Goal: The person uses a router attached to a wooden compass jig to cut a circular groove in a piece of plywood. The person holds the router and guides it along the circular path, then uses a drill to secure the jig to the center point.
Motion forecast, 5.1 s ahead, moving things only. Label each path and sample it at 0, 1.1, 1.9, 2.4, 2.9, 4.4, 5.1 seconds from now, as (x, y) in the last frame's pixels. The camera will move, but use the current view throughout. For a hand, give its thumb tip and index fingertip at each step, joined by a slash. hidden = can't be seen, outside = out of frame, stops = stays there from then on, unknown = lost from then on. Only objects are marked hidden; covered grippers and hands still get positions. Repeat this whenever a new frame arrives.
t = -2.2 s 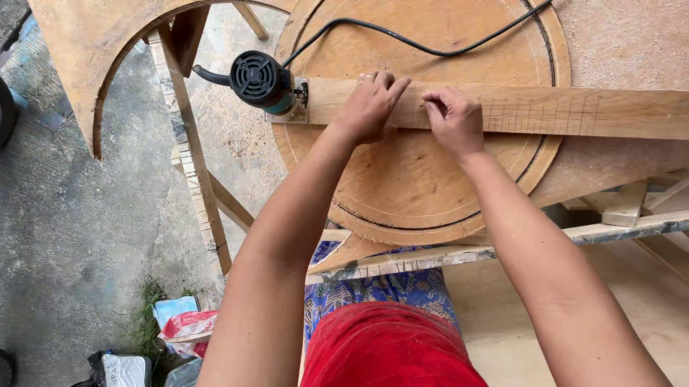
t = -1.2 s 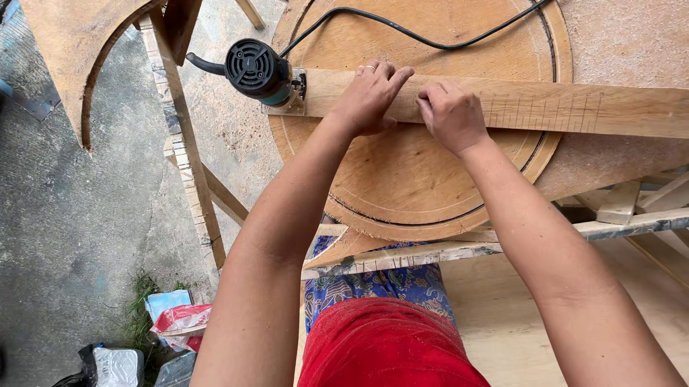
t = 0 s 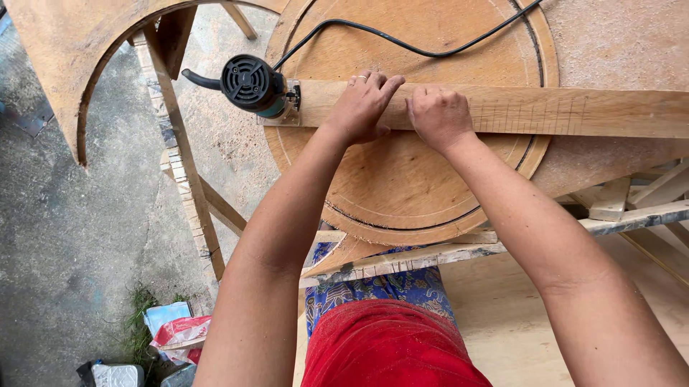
yellow cordless drill: hidden outside outside outside (613, 102) (522, 67) (510, 63)
left hand: (385, 133)/(401, 80) (433, 131)/(422, 85) unknown
right hand: (407, 99)/(421, 101) outside outside outside (587, 129)/(590, 101) (513, 95)/(516, 76) (507, 95)/(512, 66)

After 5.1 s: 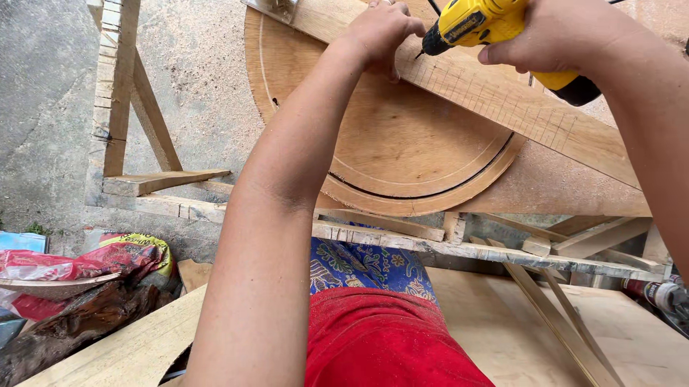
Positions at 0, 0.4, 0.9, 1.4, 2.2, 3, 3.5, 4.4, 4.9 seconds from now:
black and teal trim router: (276, 5) (276, 5) (276, 5) (276, 5) outside (261, 26) outside outside outside
long wooden compass jig arm: (495, 95) (495, 95) (495, 95) (495, 95) (502, 87) (409, 69) (446, 84) (481, 101) (461, 87)
yellow cordless drill: (495, 27) (492, 22) (535, 79) (527, 227) (511, 197) stops
left hand: (394, 86)/(424, 38) (393, 86)/(422, 30) (394, 87)/(421, 52) (404, 71)/(418, 57) (394, 72)/(415, 46) (296, 134)/(284, 107) (294, 193)/(280, 168) (358, 109)/(374, 86) (373, 53)/(394, 52)
right hand: (483, 58)/(495, 36) (482, 56)/(495, 35) (509, 116)/(526, 89) (530, 249)/(549, 222) (443, 112)/(448, 55) (428, 98)/(412, 53) (422, 95)/(425, 52) (428, 93)/(425, 65) (431, 89)/(423, 56)

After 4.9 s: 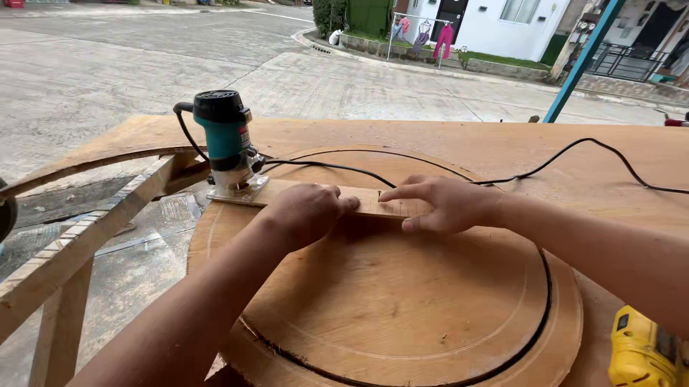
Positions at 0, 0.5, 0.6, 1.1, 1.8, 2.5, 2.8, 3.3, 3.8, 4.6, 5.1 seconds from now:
black and teal trim router: (227, 140) (227, 139) (227, 140) (227, 143) (238, 163) (238, 173) (240, 171) (247, 215) stops
long wooden compass jig arm: (431, 207) (423, 210) (420, 213) (426, 214) (429, 214) (428, 216) (427, 218) (442, 228) (436, 247) (478, 273) (460, 281)
left hand: (327, 209)/(350, 209) (321, 206)/(347, 211) (319, 206)/(341, 213) (318, 212)/(323, 220) (326, 211)/(330, 214) (321, 218)/(325, 218) (321, 238)/(323, 234) (350, 232)/(366, 217) (362, 221)/(358, 219) (376, 237)/(374, 227) (374, 246)/(372, 231)
right hand: (402, 228)/(379, 200) (403, 238)/(377, 196) (404, 242)/(379, 201) (409, 245)/(382, 214) (418, 242)/(387, 205) (415, 244)/(385, 208) (406, 240)/(377, 209) (399, 236)/(366, 199) (388, 225)/(379, 213) (383, 236)/(375, 205) (628, 365)/(651, 311)

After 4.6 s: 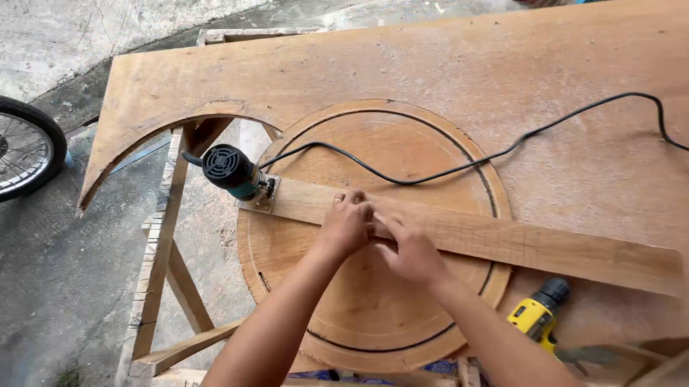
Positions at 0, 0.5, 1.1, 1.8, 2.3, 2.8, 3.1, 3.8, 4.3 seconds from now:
long wooden compass jig arm: (458, 231) (441, 229) stops
yellow cordless drill: (535, 317) (533, 323) (532, 324) (441, 243) (419, 212) (404, 214) (405, 195) (391, 189) (395, 191)
left hand: (373, 227)/(372, 213) (372, 227)/(371, 210) (394, 226)/(394, 220) (381, 228)/(381, 206) (381, 227)/(381, 207) (382, 228)/(380, 208) (381, 227)/(381, 208) (381, 227)/(381, 212) (382, 226)/(380, 214)
right hand: (375, 246)/(370, 213) (512, 339)/(558, 297) (543, 361)/(558, 326) (407, 247)/(417, 260) (395, 224)/(403, 227) (405, 242)/(424, 229) (399, 225)/(420, 220) (391, 225)/(403, 217) (397, 227)/(409, 222)

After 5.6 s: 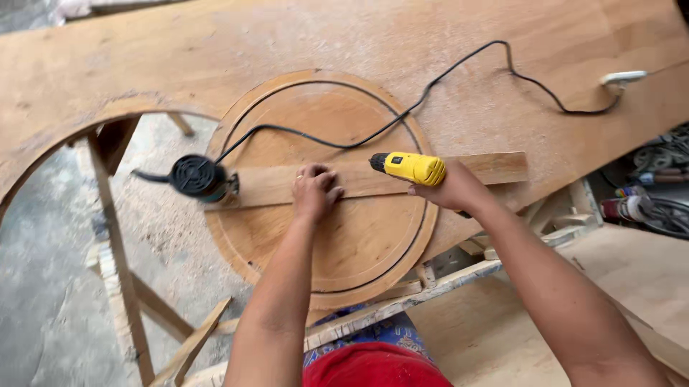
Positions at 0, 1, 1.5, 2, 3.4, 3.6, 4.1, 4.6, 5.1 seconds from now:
black and teal trim router: (202, 180) (202, 180) (202, 180) (202, 180) hidden (302, 157) (278, 157) (252, 168) (250, 166)
long wooden compass jig arm: (371, 180) (371, 180) (371, 180) (371, 180) (442, 171) (452, 173) (434, 184) (391, 186) (388, 181)
yellow cordless drill: (416, 170) (477, 118) (495, 113) (486, 115) (674, 143) (674, 143) hidden hidden hidden
left hand: (339, 190)/(334, 175) (377, 183)/(350, 170) (377, 188)/(356, 171) (381, 198)/(362, 180) (459, 209)/(465, 182) (432, 231)/(437, 205) (324, 233)/(318, 221) (248, 212)/(222, 182) (254, 169)/(250, 159)
right hand: (412, 196)/(418, 177) (489, 128)/(476, 105) (438, 154)/(437, 134) (491, 132)/(490, 103) (539, 157)/(556, 145) (483, 182)/(489, 167) (335, 202)/(330, 181) (270, 190)/(268, 158) (266, 197)/(267, 167)

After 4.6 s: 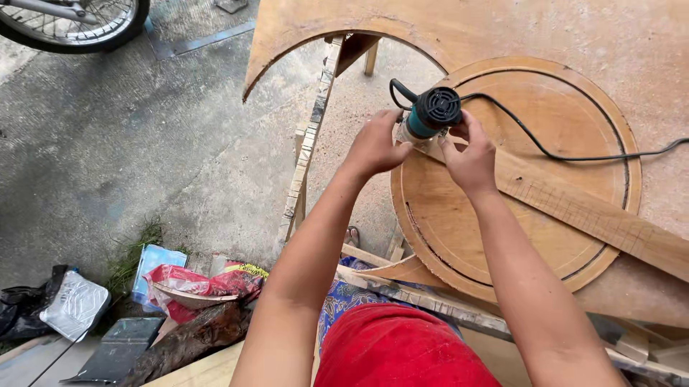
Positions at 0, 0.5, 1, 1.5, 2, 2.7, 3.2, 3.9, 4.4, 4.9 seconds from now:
black and teal trim router: (433, 114) (435, 110) (434, 110) (435, 111) (427, 117) (422, 117) (420, 123) stops
long wooden compass jig arm: (565, 202) (563, 196) (563, 196) (563, 196) (556, 187) (566, 188) (568, 180) (571, 180) (575, 176) (569, 178)
left hand: (409, 149)/(404, 112) (448, 113)/(443, 104) (446, 115)/(440, 91) (445, 133)/(441, 85) (445, 136)/(439, 101) (446, 137)/(433, 118) (444, 141)/(429, 117) stops
right hand: (441, 140)/(459, 111) (436, 144)/(455, 118) (429, 134)/(454, 123) (460, 149)/(467, 129) (458, 173)/(473, 147) (455, 171)/(476, 143) (459, 172)/(476, 143) (457, 172)/(484, 140) stops

